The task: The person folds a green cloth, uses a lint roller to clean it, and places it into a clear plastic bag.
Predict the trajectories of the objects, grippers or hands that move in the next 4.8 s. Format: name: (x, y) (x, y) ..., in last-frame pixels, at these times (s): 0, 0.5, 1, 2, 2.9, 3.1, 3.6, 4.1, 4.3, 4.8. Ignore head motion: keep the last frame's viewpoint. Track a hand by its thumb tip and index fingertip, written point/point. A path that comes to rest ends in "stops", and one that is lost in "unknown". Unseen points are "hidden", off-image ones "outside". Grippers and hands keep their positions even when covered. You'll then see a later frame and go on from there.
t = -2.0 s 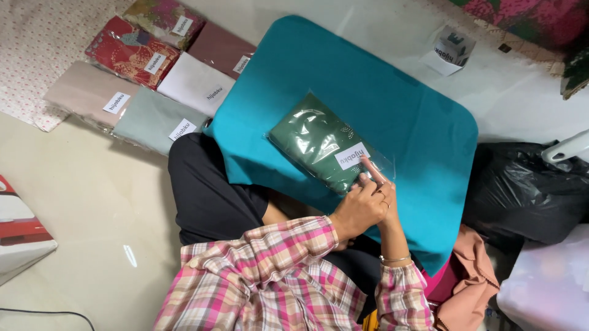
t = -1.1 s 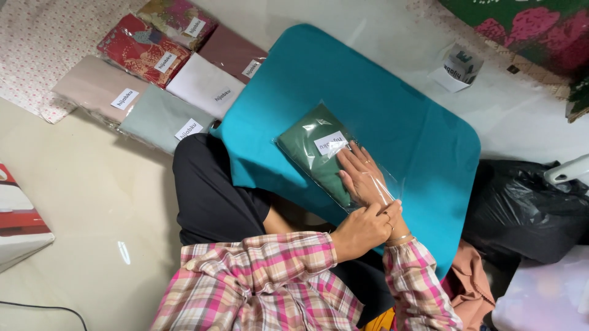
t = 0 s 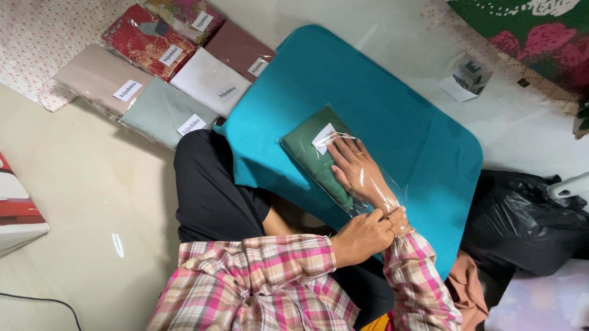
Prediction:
green cloth in clear plastic bag: (331, 158) (328, 156) (329, 161) (398, 174) (453, 133) (396, 145) (366, 159) (365, 164) (364, 161) (366, 158)
white hijabku label card: (325, 139) (316, 129) (315, 129) (347, 140) hidden hidden hidden hidden hidden hidden
left hand: (388, 226)/(389, 232) (392, 225)/(392, 228) (352, 163)/(354, 142) (431, 181)/(435, 160) (440, 106)/(443, 102) (361, 153)/(368, 150) (327, 189)/(327, 187) (336, 171)/(326, 176) (334, 169)/(324, 172) (335, 168)/(326, 169)
right hand: (332, 168)/(327, 143) (322, 155)/(317, 132) (323, 157)/(325, 130) (428, 249)/(461, 212) (497, 155)/(503, 158) (421, 192)/(421, 194) (380, 217)/(374, 216) (379, 202)/(392, 192) (377, 190)/(391, 171) (343, 142)/(354, 125)

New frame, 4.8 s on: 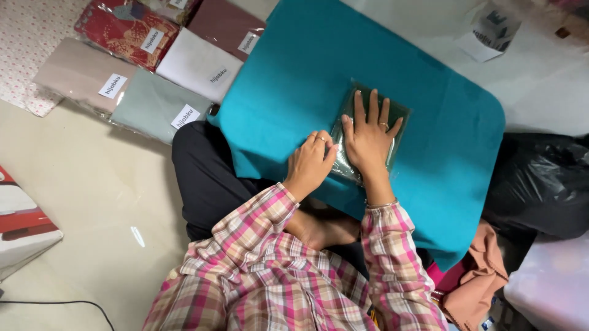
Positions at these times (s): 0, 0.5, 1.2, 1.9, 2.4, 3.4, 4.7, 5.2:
green cloth in clear plastic bag: (370, 133) (371, 128) (376, 128) (369, 136) (363, 134) (368, 136) (350, 142) (240, 98)
white hijabku label card: hidden hidden hidden hidden hidden hidden (346, 173) (242, 147)
left hand: (336, 149)/(327, 150) (337, 145)/(332, 141) (375, 150)/(370, 113) (364, 148)/(371, 123) (365, 144)/(369, 120) (348, 187)/(365, 141) (359, 120)/(340, 108) (242, 91)/(228, 73)
right hand: (344, 117)/(356, 96) (343, 117)/(354, 96) (352, 115)/(361, 91) (373, 126)/(385, 103) (373, 122)/(384, 102) (384, 176)/(385, 168) (338, 139)/(352, 111) (370, 158)/(375, 140)

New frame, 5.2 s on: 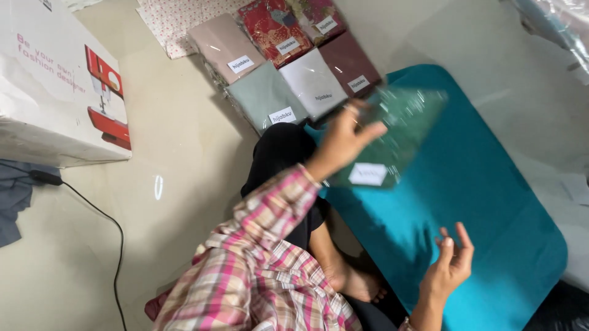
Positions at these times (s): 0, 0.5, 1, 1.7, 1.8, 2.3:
green cloth in clear plastic bag: (391, 136) (225, 38) (229, 42) (235, 45) stops
white hijabku label card: (368, 174) (241, 59) (246, 63) (251, 61) stops
left hand: (380, 129)/(373, 110) (209, 20)/(205, 21) (213, 30)/(213, 31) (257, 56)/(231, 36) (286, 86)/(275, 63) (304, 103)/(295, 81)
right hand: (448, 240)/(459, 226) (407, 231)/(405, 225) (404, 230)/(406, 224) stops

